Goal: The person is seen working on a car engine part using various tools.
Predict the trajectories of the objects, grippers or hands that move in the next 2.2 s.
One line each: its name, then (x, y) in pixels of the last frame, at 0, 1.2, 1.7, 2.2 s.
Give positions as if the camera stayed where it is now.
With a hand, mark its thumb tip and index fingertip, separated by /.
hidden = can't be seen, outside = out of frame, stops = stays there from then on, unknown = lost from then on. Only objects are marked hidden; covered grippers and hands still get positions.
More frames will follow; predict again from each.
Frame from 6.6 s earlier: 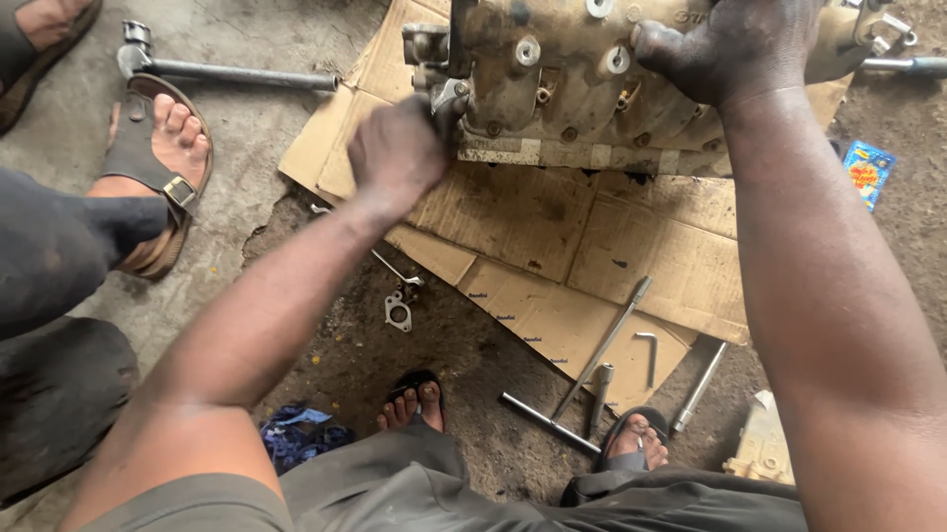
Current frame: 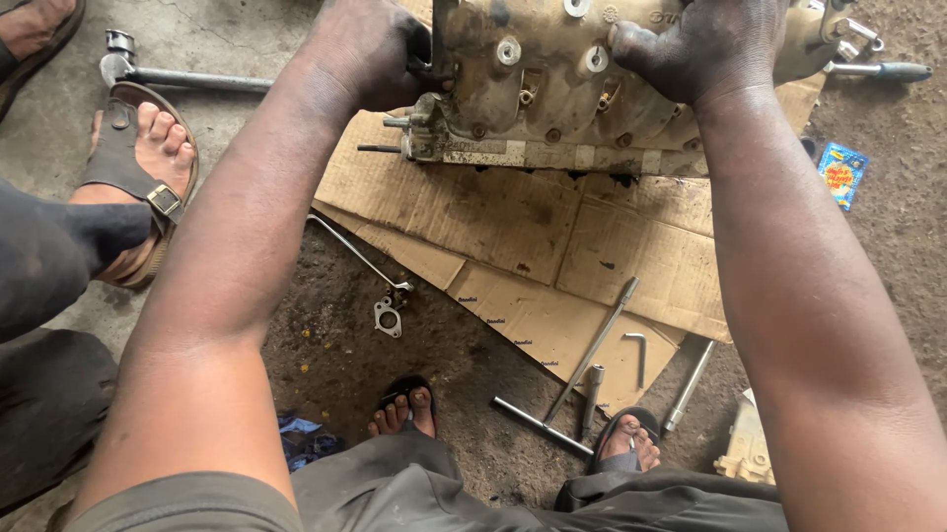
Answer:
left hand: (448, 77)/(415, 73) (451, 86)/(402, 127) (451, 88)/(415, 91) (452, 109)/(407, 78)

